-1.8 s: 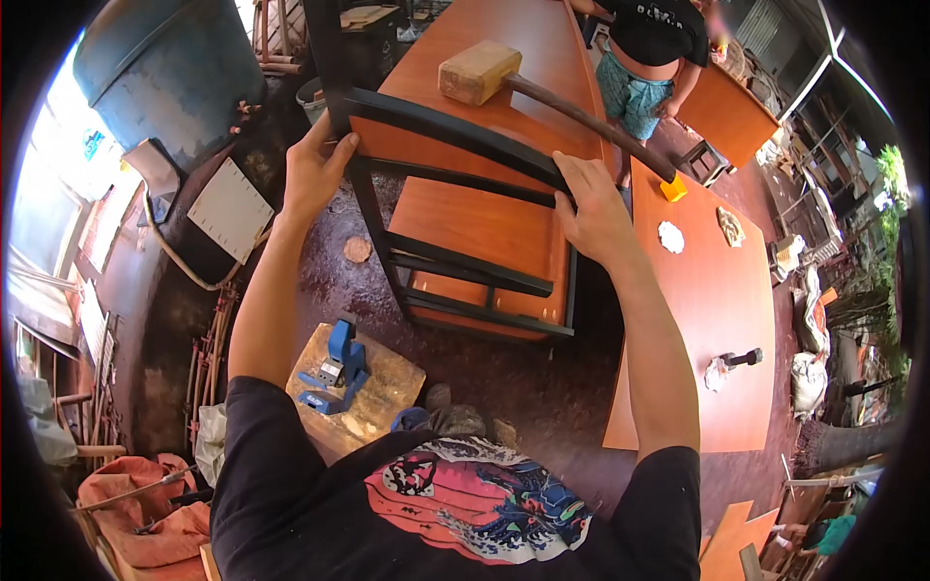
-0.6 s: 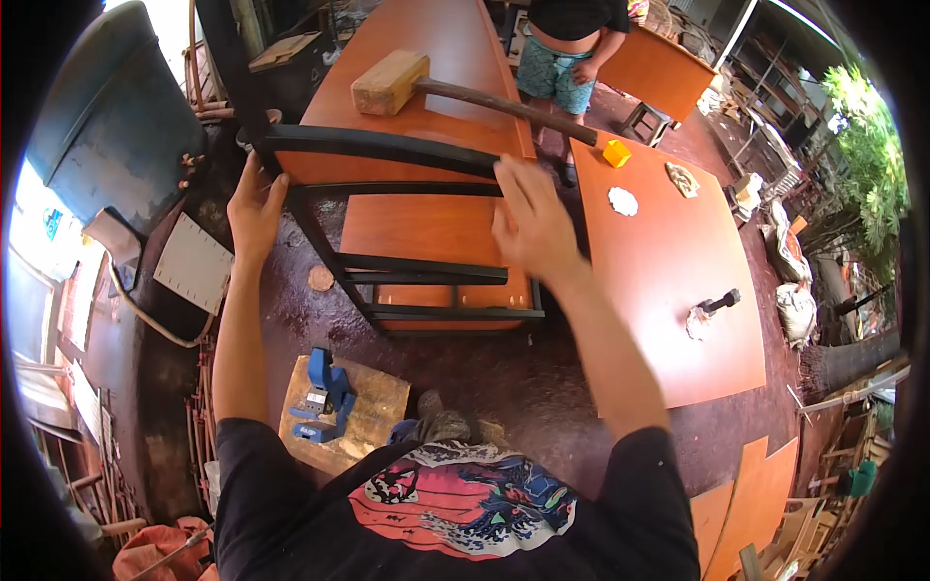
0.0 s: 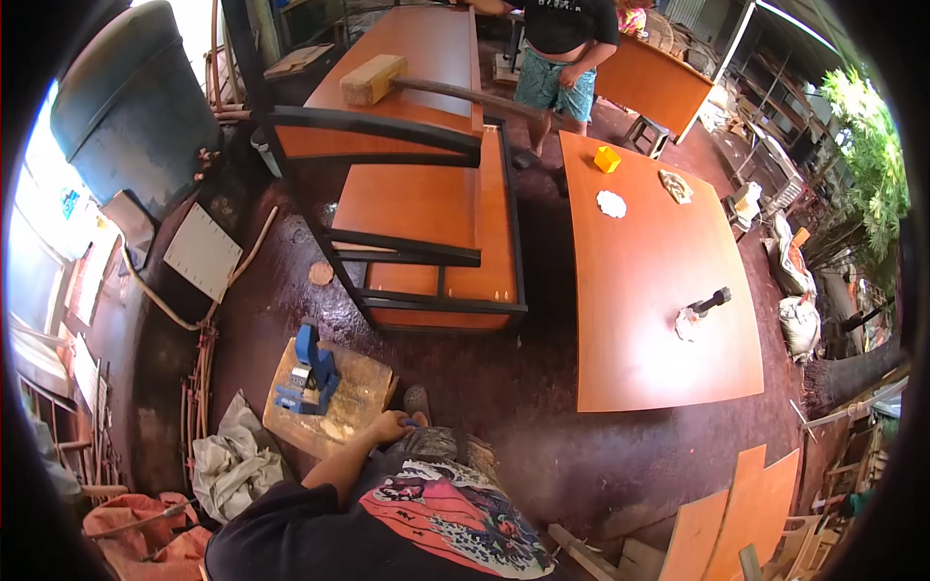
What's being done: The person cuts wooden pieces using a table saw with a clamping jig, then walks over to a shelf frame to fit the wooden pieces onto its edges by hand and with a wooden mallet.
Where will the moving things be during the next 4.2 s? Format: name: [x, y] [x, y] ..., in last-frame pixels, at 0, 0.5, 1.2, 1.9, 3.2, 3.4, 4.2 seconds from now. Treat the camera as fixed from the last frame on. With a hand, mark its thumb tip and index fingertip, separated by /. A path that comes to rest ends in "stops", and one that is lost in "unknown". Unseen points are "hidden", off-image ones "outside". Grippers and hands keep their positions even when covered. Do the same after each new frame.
left hand: [413, 430]/[405, 417] [398, 447]/[388, 438] [395, 426]/[388, 424] [364, 332]/[354, 301] [331, 202]/[299, 161] [329, 205]/[296, 164] [334, 221]/[326, 213]
right hand: [522, 514]/[524, 513] [528, 501]/[527, 493] outside [522, 531]/[523, 531] [474, 535]/[479, 534] [472, 535]/[477, 532] [463, 537]/[469, 540]

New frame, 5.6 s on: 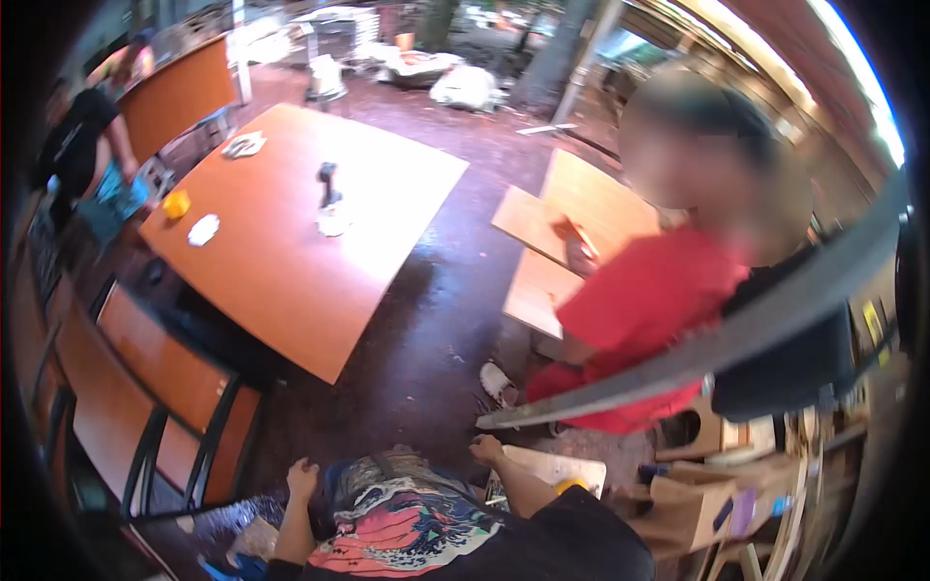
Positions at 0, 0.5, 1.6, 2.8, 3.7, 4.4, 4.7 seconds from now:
left hand: [317, 468]/[308, 460] [349, 438]/[344, 443] [455, 188]/[445, 185] [512, 173]/[511, 178] [525, 146]/[524, 150] [515, 107]/[511, 109] [514, 105]/[510, 108]
right hand: [471, 447]/[473, 443] [434, 377]/[433, 376] [501, 215]/[501, 220] [463, 217]/[457, 223] [522, 171]/[523, 175] [511, 172]/[511, 176] [555, 133]/[554, 139]

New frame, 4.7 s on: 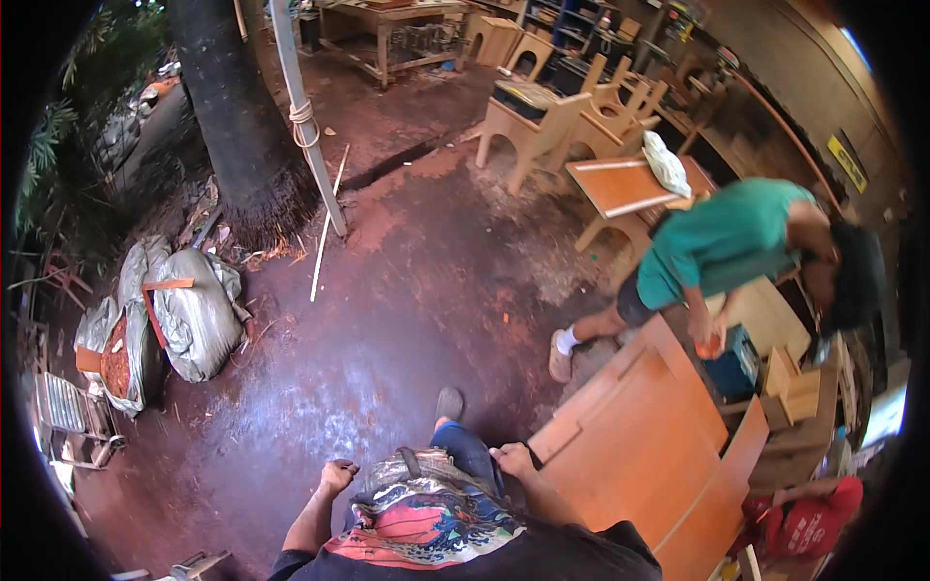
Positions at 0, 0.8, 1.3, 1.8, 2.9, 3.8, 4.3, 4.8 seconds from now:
left hand: [359, 467]/[353, 467] [371, 214]/[371, 219] [420, 103]/[419, 106] unknown
right hand: [492, 449]/[500, 454] [467, 179]/[465, 181] [479, 196]/[479, 203] unknown

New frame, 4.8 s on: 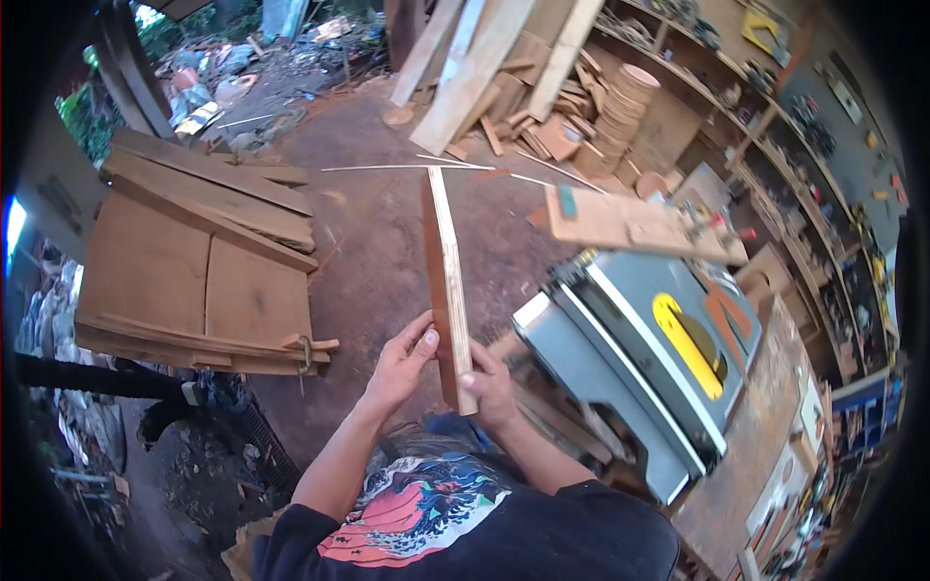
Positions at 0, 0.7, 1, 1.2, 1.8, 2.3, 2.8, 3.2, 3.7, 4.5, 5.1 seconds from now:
tapered orange-brown wooden piece: [446, 290] [449, 74] [526, 77] [562, 84] [601, 89] [632, 114] [625, 117] [657, 155] [695, 195] [708, 173] [705, 187]
plywood jig with red toggle clamps: [642, 228] [642, 228] [642, 228] [642, 228] [642, 228] [652, 236] [650, 247] [648, 252] [665, 257] stops
left hand: [433, 333]/[441, 314] [434, 125]/[458, 138] [508, 110]/[525, 129] [541, 105]/[552, 124] [580, 116]/[578, 125] [607, 133]/[603, 144] [634, 137]/[639, 150] [666, 180]/[669, 191] [703, 210]/[704, 218] [701, 210]/[700, 216] [702, 221]/[707, 225]
right hand: [464, 379]/[451, 336] [407, 146]/[460, 138] [484, 122]/[524, 129] [527, 124]/[557, 134] [617, 127]/[632, 134] [602, 163]/[609, 177] [600, 182]/[607, 199] [628, 185]/[626, 191] [658, 200]/[665, 208] [666, 203]/[679, 211] [659, 199]/[679, 212]

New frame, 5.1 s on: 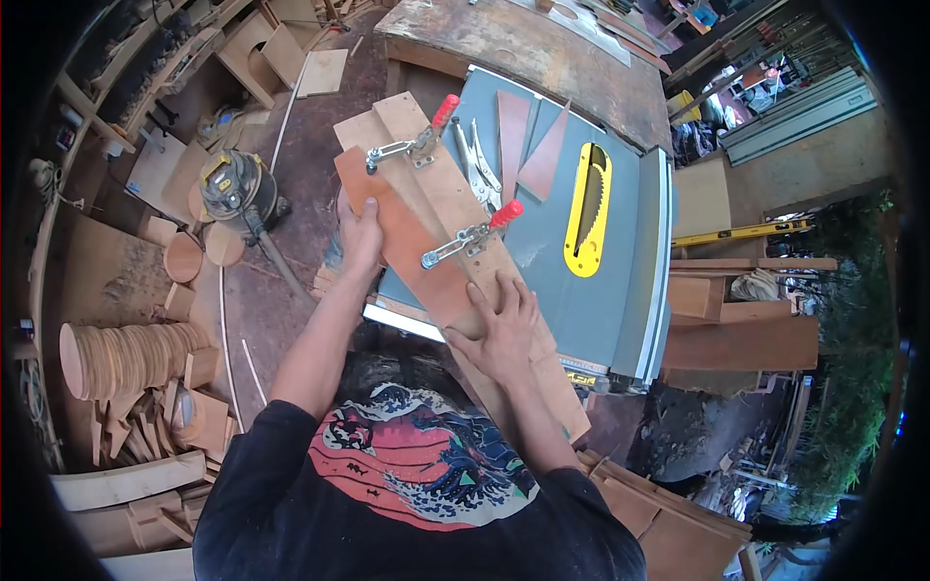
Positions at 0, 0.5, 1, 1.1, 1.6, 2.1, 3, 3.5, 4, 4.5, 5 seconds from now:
plywood jig with red toggle clamps: [465, 261] [466, 261] [467, 260] [466, 260] [462, 260] [454, 255] [465, 247] [450, 246] stops
left hand: [371, 204]/[358, 188] [371, 194]/[364, 191] [388, 199]/[374, 187] [388, 200]/[375, 188] [387, 202]/[372, 197] [390, 201]/[385, 192] [388, 203]/[379, 193] [410, 254]/[394, 250] stops

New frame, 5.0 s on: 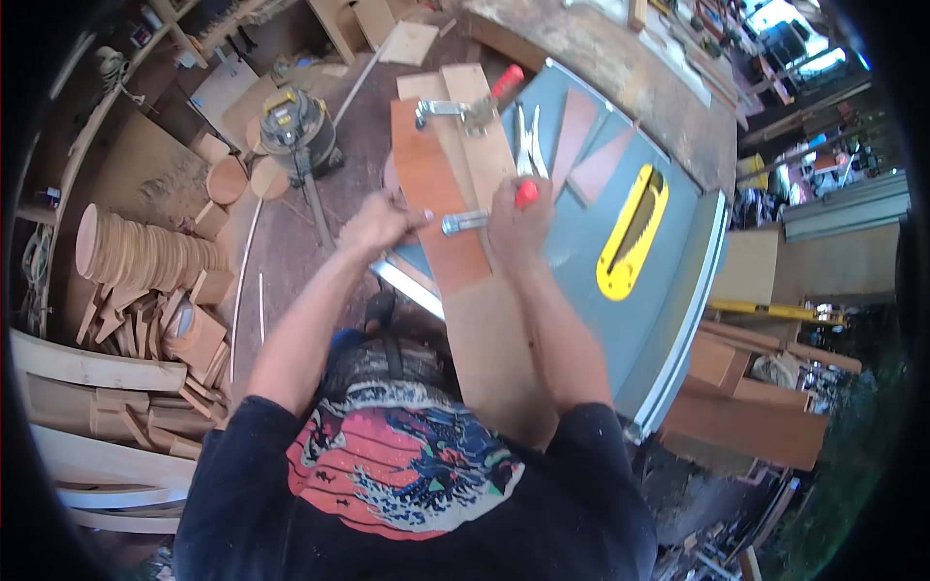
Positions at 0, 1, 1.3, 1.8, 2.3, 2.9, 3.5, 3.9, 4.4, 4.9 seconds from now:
tapered orange-brown wooden piece: [436, 196] [420, 156] [418, 149] [430, 183] [430, 189] [415, 162] [403, 134] [401, 128] [404, 133] [410, 149]
plywood jig with red toggle clamps: [484, 235] [461, 148] [455, 136] [472, 138] [475, 165] [455, 156] [464, 169] [466, 173] [464, 173] [458, 157]
left hand: [432, 215]/[416, 206] [412, 117]/[405, 131] [411, 121]/[407, 130] [421, 116]/[417, 129] [417, 116]/[419, 126] [407, 114]/[409, 119] [403, 118]/[407, 125] [402, 117]/[406, 124] [404, 121]/[406, 127] [411, 136]/[414, 139]
right hand: [509, 182]/[515, 184] [468, 111]/[472, 103] [467, 116]/[473, 106] [520, 169]/[512, 160] [528, 177]/[527, 205] [536, 168]/[532, 195] [529, 158]/[515, 178] [528, 158]/[514, 175] [527, 163]/[517, 183] [522, 151]/[521, 193]

